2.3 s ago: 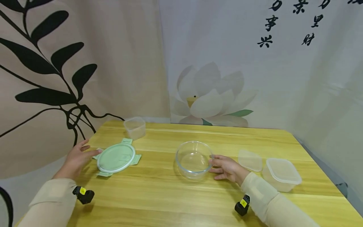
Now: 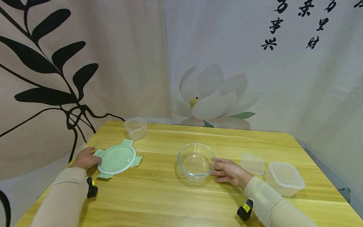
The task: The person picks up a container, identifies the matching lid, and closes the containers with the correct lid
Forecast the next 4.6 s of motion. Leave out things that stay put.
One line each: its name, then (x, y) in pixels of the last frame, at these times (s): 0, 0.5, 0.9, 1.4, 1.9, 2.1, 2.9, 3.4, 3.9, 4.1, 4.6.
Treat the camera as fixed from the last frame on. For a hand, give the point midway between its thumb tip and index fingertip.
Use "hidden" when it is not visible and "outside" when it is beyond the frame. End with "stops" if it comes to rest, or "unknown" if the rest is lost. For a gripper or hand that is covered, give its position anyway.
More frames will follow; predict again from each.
round mint-green lid with four tabs: (117, 159) (117, 159) (117, 159) (119, 158) (120, 159) (120, 159) (123, 158) (130, 157) (140, 152) (144, 152) (151, 148)
left hand: (92, 154) (92, 153) (93, 152) (95, 154) (98, 153) (98, 152) (101, 149) (108, 146) (118, 142) (121, 141) (128, 137)

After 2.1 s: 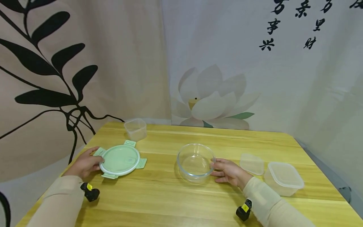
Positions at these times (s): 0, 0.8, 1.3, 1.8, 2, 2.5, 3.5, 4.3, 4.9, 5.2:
round mint-green lid with four tabs: (120, 160) (122, 159) (129, 157) (138, 153) (143, 152) (150, 148) (172, 140) (182, 137) (187, 139) (188, 141)
left hand: (98, 154) (101, 150) (108, 148) (117, 143) (121, 142) (127, 138) (147, 131) (157, 128) (162, 128) (164, 128)
right hand: (209, 162) (209, 162) (208, 162) (209, 162) (209, 162) (208, 163) (217, 143) (206, 143) (203, 141) (202, 143)

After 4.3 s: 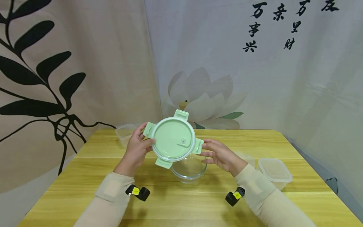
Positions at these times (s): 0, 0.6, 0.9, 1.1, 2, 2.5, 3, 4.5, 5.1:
round mint-green lid with four tabs: (173, 139) (178, 140) (180, 142) (181, 143) (183, 142) (186, 139) (187, 137) (185, 148) (184, 148)
left hand: (148, 131) (153, 131) (155, 132) (156, 132) (160, 133) (159, 133) (153, 130) (164, 144) (163, 144)

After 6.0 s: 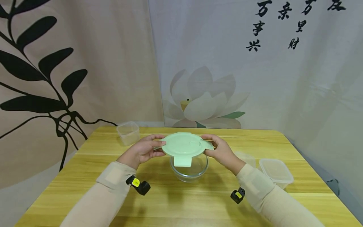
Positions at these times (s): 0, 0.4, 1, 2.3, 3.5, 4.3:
round mint-green lid with four tabs: (183, 146) (182, 146) (182, 148) (189, 154) (191, 156) (190, 159)
left hand: (162, 140) (161, 140) (161, 142) (169, 148) (171, 151) (171, 156)
right hand: (198, 143) (198, 145) (199, 148) (203, 150) (204, 152) (203, 155)

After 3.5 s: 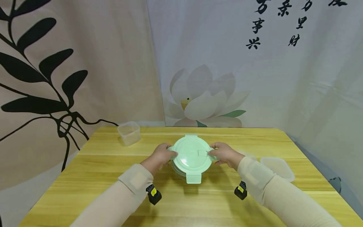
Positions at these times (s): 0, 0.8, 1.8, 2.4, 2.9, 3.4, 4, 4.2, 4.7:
left hand: (172, 151) (172, 155) (171, 157) (172, 157) (172, 159) (173, 159) (173, 160) (172, 159) (168, 154)

